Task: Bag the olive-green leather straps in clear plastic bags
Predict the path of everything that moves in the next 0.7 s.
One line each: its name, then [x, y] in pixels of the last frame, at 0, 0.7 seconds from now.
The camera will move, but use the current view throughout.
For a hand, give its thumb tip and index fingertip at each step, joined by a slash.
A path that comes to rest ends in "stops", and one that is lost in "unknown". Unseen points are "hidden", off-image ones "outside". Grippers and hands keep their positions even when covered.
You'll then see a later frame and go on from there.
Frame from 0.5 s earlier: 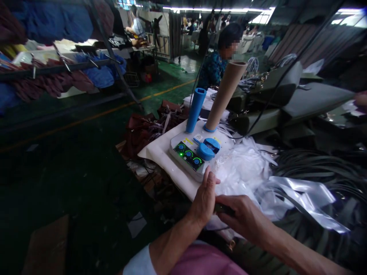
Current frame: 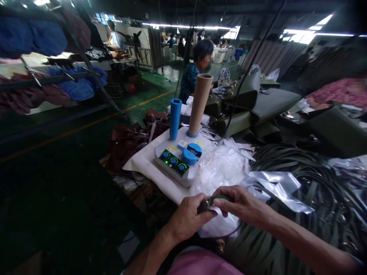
olive-green leather strap with metal clasps: [214, 201] [216, 212]
left hand: [219, 212]/[213, 206] [225, 223]/[217, 219]
right hand: [214, 201]/[217, 209] [224, 213]/[221, 216]

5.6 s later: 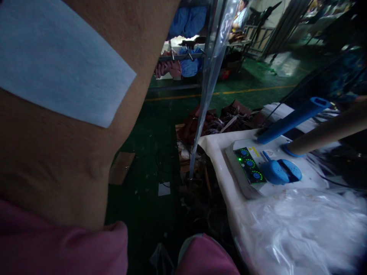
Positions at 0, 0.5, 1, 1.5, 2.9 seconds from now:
olive-green leather strap with metal clasps: hidden hidden [290, 88] outside hidden
clear plastic sleeve bag: hidden hidden [276, 113] outside hidden

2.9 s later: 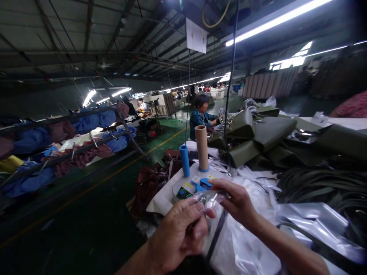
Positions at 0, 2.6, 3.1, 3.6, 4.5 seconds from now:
olive-green leather strap with metal clasps: [214, 206] [170, 180] [184, 197] [194, 207] [208, 192]
clear plastic sleeve bag: [216, 212] [173, 186] [184, 197] [194, 207] [208, 188]
left hand: [202, 202]/[213, 215] [147, 148]/[163, 154] [182, 177]/[181, 181] [183, 201]/[196, 227] [214, 199]/[213, 204]

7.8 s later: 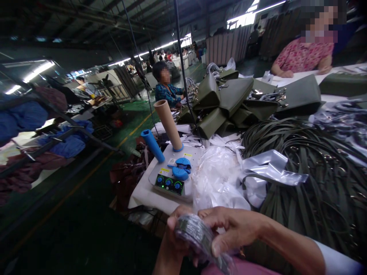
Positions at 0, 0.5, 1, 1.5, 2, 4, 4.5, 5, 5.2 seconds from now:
olive-green leather strap with metal clasps: [195, 233] [191, 219] [195, 234] [203, 249] [202, 206] hidden [191, 193] [200, 197] [206, 197]
clear plastic sleeve bag: [196, 235] [192, 224] [196, 238] [203, 249] [202, 205] hidden [194, 194] [198, 196] [205, 195]
white paper tie strip: hidden hidden hidden hidden hidden [208, 170] [203, 199] [236, 221] [227, 220]
right hand: [219, 258]/[204, 253] [212, 236]/[204, 214] [214, 239]/[203, 244] [224, 267]/[230, 255] [216, 235]/[215, 234] [212, 165]/[219, 173] [192, 199]/[200, 205] [226, 223]/[214, 223] [229, 215]/[215, 218]

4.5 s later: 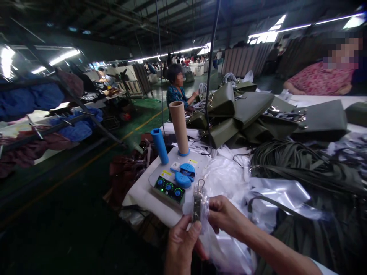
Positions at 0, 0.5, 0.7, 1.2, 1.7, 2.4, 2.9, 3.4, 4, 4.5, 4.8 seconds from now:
olive-green leather strap with metal clasps: [198, 208] [207, 214] [215, 216] [222, 204] [217, 201] [219, 199] [223, 197] [226, 199] [229, 204] [231, 200] [228, 199]
clear plastic sleeve bag: [201, 209] [206, 212] [214, 213] [222, 201] [217, 199] [219, 198] [224, 195] [227, 197] [230, 203] [231, 199] [228, 197]
white paper tie strip: [211, 218] [253, 258] [239, 251] [235, 220] [224, 206] [226, 205] [232, 201] [237, 205] [240, 211] [248, 209] [240, 207]
left hand: [200, 221]/[205, 220] [208, 230]/[208, 224] [218, 234]/[220, 225] [223, 223]/[229, 214] [224, 223]/[229, 217] [226, 222]/[232, 214] [234, 219]/[236, 209] [237, 224]/[243, 216] [242, 234]/[246, 221] [244, 230]/[248, 215] [239, 229]/[244, 220]
right hand: [198, 215]/[207, 224] [240, 256]/[224, 252] [243, 246]/[225, 245] [233, 214]/[235, 223] [232, 213]/[234, 216] [232, 209]/[230, 212] [238, 204]/[238, 209] [243, 211]/[242, 212] [252, 214]/[245, 217] [253, 208]/[249, 213] [255, 205]/[240, 204]

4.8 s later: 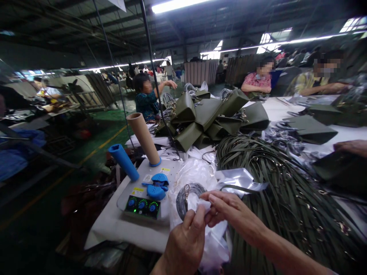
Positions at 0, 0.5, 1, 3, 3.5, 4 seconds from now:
olive-green leather strap with metal clasps: [190, 200] [192, 201] hidden hidden [273, 157] hidden
clear plastic sleeve bag: [190, 199] [192, 200] hidden hidden [273, 157] hidden
white paper tie strip: [200, 204] [203, 206] [200, 206] hidden [286, 144] hidden
right hand: [207, 199]/[200, 201] [205, 204]/[205, 209] [200, 197]/[203, 203] [228, 180]/[227, 186] [286, 135]/[287, 143] unknown

